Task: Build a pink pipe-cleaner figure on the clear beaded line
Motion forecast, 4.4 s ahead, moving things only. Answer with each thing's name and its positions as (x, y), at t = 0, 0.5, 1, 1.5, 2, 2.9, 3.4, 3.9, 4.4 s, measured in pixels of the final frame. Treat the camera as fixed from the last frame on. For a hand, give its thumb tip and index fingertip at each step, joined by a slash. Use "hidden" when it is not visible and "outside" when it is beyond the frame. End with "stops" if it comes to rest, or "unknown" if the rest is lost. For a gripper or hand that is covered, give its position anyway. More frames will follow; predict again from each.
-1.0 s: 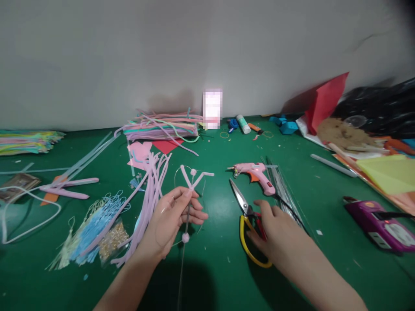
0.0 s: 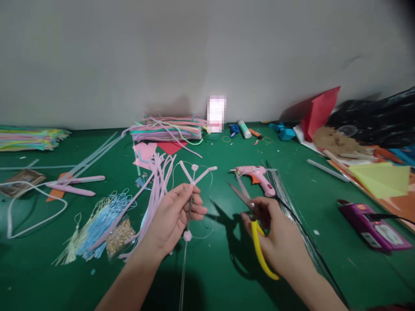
pink pipe-cleaner figure on clear beaded line: (193, 187) (205, 196) (209, 197) (208, 197) (207, 197) (207, 197) (207, 198) (209, 203) (206, 196)
scissors with yellow and red handles: (255, 216) (238, 206) (238, 204) (236, 202) (236, 200) (240, 203) (242, 199) (244, 198) (241, 195)
left hand: (192, 186)/(197, 191) (208, 191)/(211, 203) (211, 194)/(214, 205) (209, 194)/(212, 204) (209, 194)/(212, 205) (209, 195)/(209, 206) (210, 194)/(211, 206) (208, 199)/(210, 214) (207, 192)/(209, 203)
right hand: (244, 216)/(251, 204) (235, 208)/(236, 190) (236, 206)/(233, 191) (235, 205)/(232, 191) (235, 205)/(233, 191) (233, 201)/(233, 196) (236, 198)/(240, 190) (240, 199)/(243, 190) (234, 191)/(237, 193)

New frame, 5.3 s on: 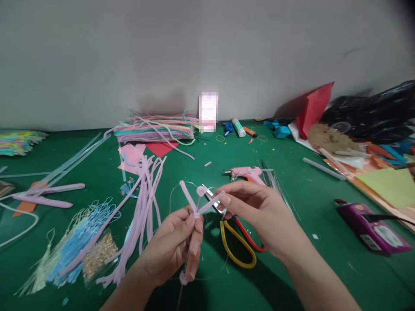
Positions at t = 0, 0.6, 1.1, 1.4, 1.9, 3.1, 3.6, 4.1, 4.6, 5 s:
pink pipe-cleaner figure on clear beaded line: (196, 216) (199, 214) (197, 223) (198, 223) (196, 218) (192, 210) stops
left hand: (193, 213)/(197, 229) (197, 210)/(201, 226) (194, 220)/(197, 237) (194, 219)/(199, 237) (194, 214)/(198, 230) (201, 209)/(190, 213) stops
right hand: (220, 196)/(215, 196) (217, 195)/(219, 197) (227, 192)/(220, 207) (226, 194)/(219, 204) (232, 180)/(215, 197) (201, 201)/(206, 210) (199, 201)/(203, 207) (196, 203)/(200, 207) (202, 197)/(206, 202) (207, 194)/(211, 198)

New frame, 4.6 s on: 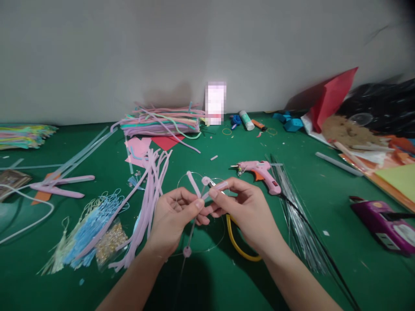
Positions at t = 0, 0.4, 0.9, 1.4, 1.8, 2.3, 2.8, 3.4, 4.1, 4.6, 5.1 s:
pink pipe-cleaner figure on clear beaded line: (199, 202) (199, 202) (199, 203) (199, 206) (200, 208) (198, 206) (208, 203) (206, 203) (215, 207) (206, 201) (190, 183)
left hand: (208, 200)/(196, 205) (206, 199)/(195, 204) (207, 201)/(196, 206) (207, 205)/(194, 213) (207, 207)/(195, 216) (205, 204)/(192, 210) (208, 203)/(206, 204) (208, 206)/(204, 208) (212, 218)/(215, 221) (202, 214)/(204, 215) (194, 190)/(193, 188)
right hand: (210, 190)/(214, 195) (214, 187)/(219, 191) (218, 185)/(223, 189) (221, 199)/(219, 192) (224, 196)/(222, 193) (234, 182)/(221, 187) (230, 179)/(227, 183) (232, 181)/(229, 186) (225, 187)/(221, 198) (229, 180)/(217, 177) (197, 206)/(197, 191)

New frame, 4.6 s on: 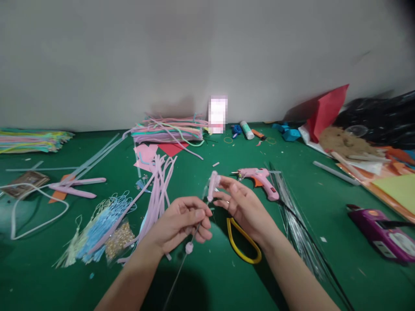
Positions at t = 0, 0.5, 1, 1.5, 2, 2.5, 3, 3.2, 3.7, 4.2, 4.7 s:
pink pipe-cleaner figure on clear beaded line: (209, 202) (194, 186) (198, 193) (198, 207) (198, 207) (198, 207) (198, 207) (198, 207) (198, 207) (198, 207) (206, 199)
scissors with yellow and red handles: (235, 225) (235, 225) (235, 225) (230, 218) (243, 213) stops
long pink pipe cleaner: hidden hidden hidden hidden (165, 186) (173, 174) (243, 184) (245, 186) (255, 188) (255, 190) (246, 196)
left hand: (205, 212)/(206, 215) (198, 192)/(197, 191) (181, 193)/(180, 192) (185, 203)/(184, 213) (164, 194)/(163, 198) (166, 192)/(166, 199) (192, 213)/(191, 221) (192, 211)/(189, 221) (193, 208)/(191, 220) (185, 204)/(185, 196) (180, 192)/(184, 191)
right hand: (229, 184)/(218, 181) (200, 206)/(201, 194) (212, 191)/(205, 193) (225, 203)/(229, 198) (241, 209)/(250, 215) (229, 205)/(232, 207) (228, 187)/(225, 191) (233, 188)/(229, 187) (218, 195)/(217, 200) (218, 199)/(218, 201) (214, 205)/(210, 205)

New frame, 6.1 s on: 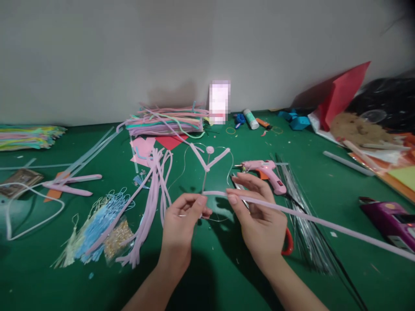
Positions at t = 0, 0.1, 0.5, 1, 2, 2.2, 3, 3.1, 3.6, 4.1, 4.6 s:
pink pipe-cleaner figure on clear beaded line: (206, 175) (207, 175) (204, 175) (204, 175) (201, 175) (202, 175) (207, 180) (206, 180) (200, 178) (207, 180) (212, 185)
long pink pipe cleaner: (303, 217) (304, 220) (285, 216) (288, 220) (290, 227) (289, 227) (305, 236) (308, 229) (301, 231) (307, 217) (285, 128)
left hand: (205, 195)/(205, 200) (207, 196)/(206, 201) (203, 195)/(202, 195) (200, 194)/(201, 195) (200, 194)/(199, 195) (200, 195)/(199, 196) (202, 197)/(201, 201) (201, 197)/(201, 201) (197, 197)/(197, 202) (203, 200)/(202, 204) (207, 204)/(206, 209)
right hand: (231, 196)/(228, 191) (230, 197)/(226, 193) (224, 198)/(220, 194) (226, 197)/(221, 192) (225, 200)/(221, 196) (225, 201)/(222, 195) (225, 204)/(221, 199) (233, 203)/(227, 197) unknown

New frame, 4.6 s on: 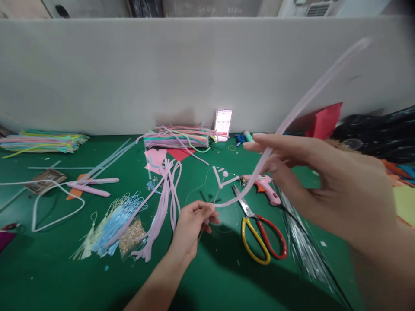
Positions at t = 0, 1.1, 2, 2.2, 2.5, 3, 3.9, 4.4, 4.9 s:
pink pipe-cleaner figure on clear beaded line: (219, 190) (214, 184) (216, 184) (214, 181) (217, 184) (221, 187) (221, 189) (222, 189) (218, 187)
long pink pipe cleaner: (272, 149) (257, 203) (261, 205) (271, 184) (248, 202) stops
left hand: (216, 205)/(214, 210) (211, 199)/(208, 199) (211, 199)/(208, 200) (211, 201)/(207, 201) (214, 203)/(209, 204) (216, 206)/(211, 209) (215, 205)/(213, 203) (217, 207)/(211, 207) (213, 204)/(208, 204)
right hand: (279, 162)/(254, 144) (251, 210)/(245, 198) (247, 201)/(244, 203) (263, 188)/(261, 187) (223, 200)/(218, 201) (217, 204)/(214, 205) (219, 203)/(215, 203) (216, 206)/(213, 206) (217, 205)/(214, 208)

